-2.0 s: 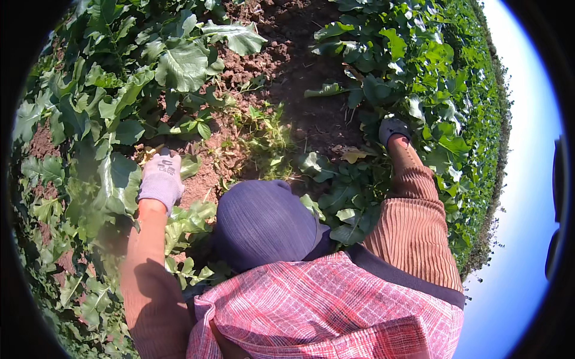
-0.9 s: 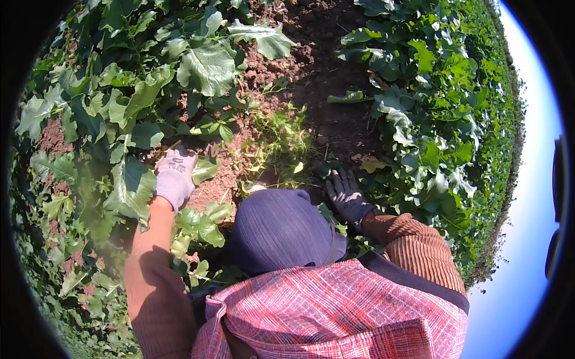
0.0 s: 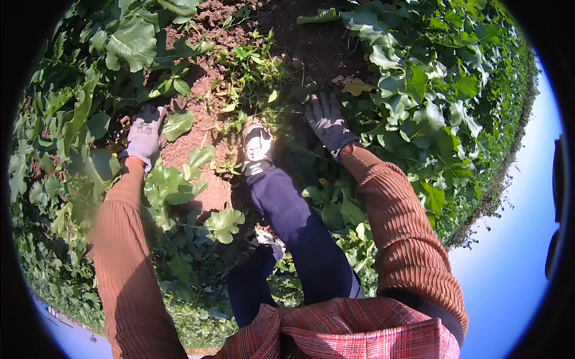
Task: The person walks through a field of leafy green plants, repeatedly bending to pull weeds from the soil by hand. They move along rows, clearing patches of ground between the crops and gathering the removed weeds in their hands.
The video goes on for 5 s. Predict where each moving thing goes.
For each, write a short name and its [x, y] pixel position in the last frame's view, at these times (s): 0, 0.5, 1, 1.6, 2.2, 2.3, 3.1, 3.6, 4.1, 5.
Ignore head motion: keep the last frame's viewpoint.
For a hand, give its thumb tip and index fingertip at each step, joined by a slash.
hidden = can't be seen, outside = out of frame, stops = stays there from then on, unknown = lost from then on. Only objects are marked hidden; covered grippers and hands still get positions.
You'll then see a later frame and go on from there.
left hand: [160, 138]/[161, 108] [164, 135]/[166, 107] [162, 137]/[166, 109] [163, 140]/[165, 112] [160, 141]/[165, 113] [159, 141]/[165, 113] [161, 138]/[165, 111] [160, 141]/[166, 112] [159, 139]/[163, 112] [145, 136]/[151, 111]
right hand: [317, 122]/[308, 106] [375, 117]/[380, 116] [357, 101]/[366, 102] [372, 113]/[379, 113] [286, 127]/[295, 99] [331, 103]/[340, 95] [379, 127]/[376, 117] [372, 119]/[369, 117] [393, 93]/[373, 88] [286, 266]/[284, 248]

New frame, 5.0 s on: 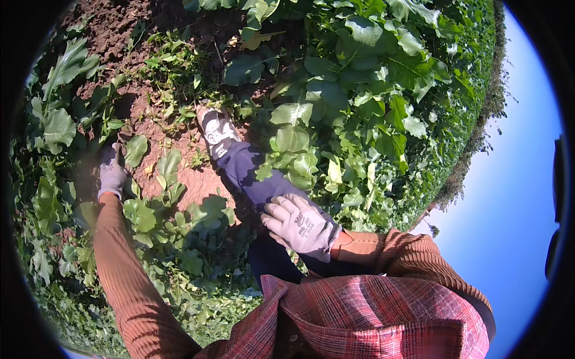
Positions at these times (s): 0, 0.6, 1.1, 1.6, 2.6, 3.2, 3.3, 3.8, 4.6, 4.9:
left hand: [123, 170]/[117, 148] [147, 160]/[135, 141] [239, 271]/[228, 256] [248, 285]/[208, 251] [147, 207]/[133, 182] [142, 189]/[127, 168] [135, 185]/[121, 164] [117, 168]/[108, 152] [114, 167]/[106, 144] [114, 160]/[107, 142]
right hand: [272, 231]/[263, 214] [272, 219]/[267, 208] [276, 232]/[264, 205] [255, 215]/[252, 189] outside outside outside unknown

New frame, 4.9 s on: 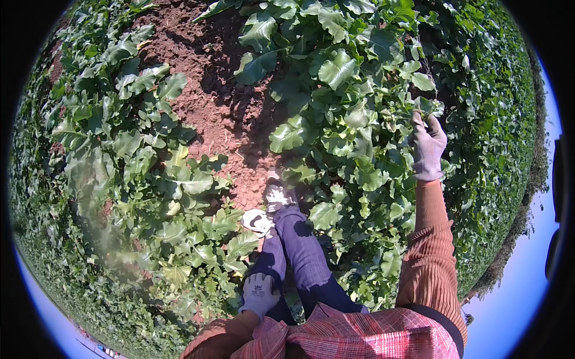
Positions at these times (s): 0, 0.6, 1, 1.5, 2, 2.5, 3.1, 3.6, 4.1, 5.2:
small grassy weed tuft: hidden [226, 138] [226, 138] [226, 138] [226, 138] [226, 138] [226, 138] [231, 162] [237, 184] [241, 169]
left hand: [278, 292]/[272, 282] [286, 295]/[278, 285] [291, 295]/[283, 283] [288, 295]/[282, 283] [289, 296]/[283, 286] [291, 298]/[286, 288] [294, 297]/[288, 288] [296, 294]/[290, 285] [300, 296]/[295, 288] [302, 296]/[297, 288]
right hand: [413, 115]/[412, 112] [315, 105]/[321, 100] [340, 108]/[344, 108] [288, 153]/[287, 140] [295, 127]/[295, 123] [286, 79]/[293, 70] [270, 79]/[278, 72] [244, 199]/[237, 192] [239, 197]/[245, 180] [253, 165]/[255, 165]

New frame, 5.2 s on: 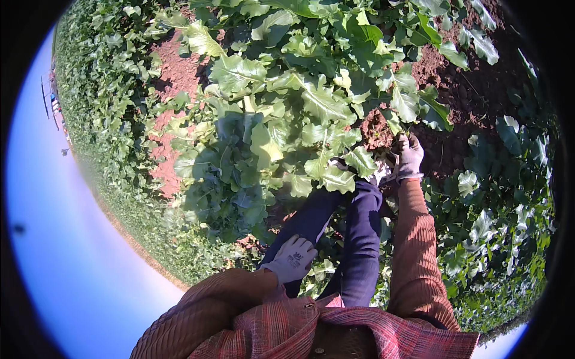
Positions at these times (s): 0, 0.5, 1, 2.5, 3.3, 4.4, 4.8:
small grassy weed tuft: [394, 124] [377, 129] hidden hidden hidden hidden hidden
left hand: [308, 265]/[312, 255] [321, 262]/[322, 257] [338, 261]/[333, 259] unknown
right hand: [400, 133]/[398, 134] [378, 153]/[390, 136] [367, 232]/[374, 212] [453, 218]/[461, 197] [461, 215]/[464, 194] [457, 214]/[461, 195] [456, 216]/[460, 197]

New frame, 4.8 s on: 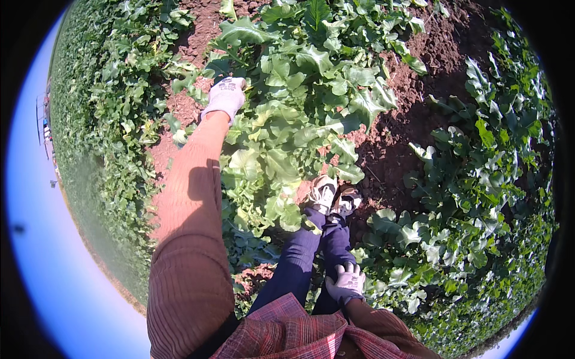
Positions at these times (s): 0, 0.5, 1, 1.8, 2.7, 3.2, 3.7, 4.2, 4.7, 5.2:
left hand: [242, 95]/[241, 87] [256, 87]/[253, 89] [251, 88]/[250, 88] [261, 93]/[257, 92] [263, 90]/[256, 89] [264, 88]/[259, 85] [266, 87]/[261, 87] [249, 98]/[243, 97] [266, 94]/[259, 91] [269, 85]/[260, 84]

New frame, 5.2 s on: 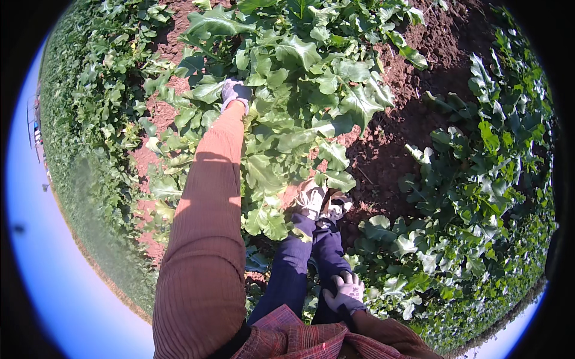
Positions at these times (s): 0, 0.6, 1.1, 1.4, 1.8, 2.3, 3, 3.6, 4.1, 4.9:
broad-leaved weed with long stems: hidden hidden [192, 102] [233, 140] [376, 160] [381, 138] stops
thin green weed stem: hidden hidden hidden hidden hidden hidden hidden hidden [426, 217] [381, 192]
left hand: [251, 82]/[242, 81] [248, 85]/[238, 82] [210, 101]/[212, 110] [233, 187]/[229, 191] [372, 253]/[400, 224] [274, 286]/[281, 266] [277, 281]/[282, 265] [279, 283]/[280, 266] stops
right hand: [325, 293]/[334, 277] [324, 294]/[334, 277] [320, 291]/[330, 277] [315, 289]/[326, 275] [307, 287]/[318, 275] [346, 250]/[362, 237] [402, 218]/[403, 217] [448, 216]/[445, 215] [413, 235]/[418, 228] [379, 217]/[382, 211]

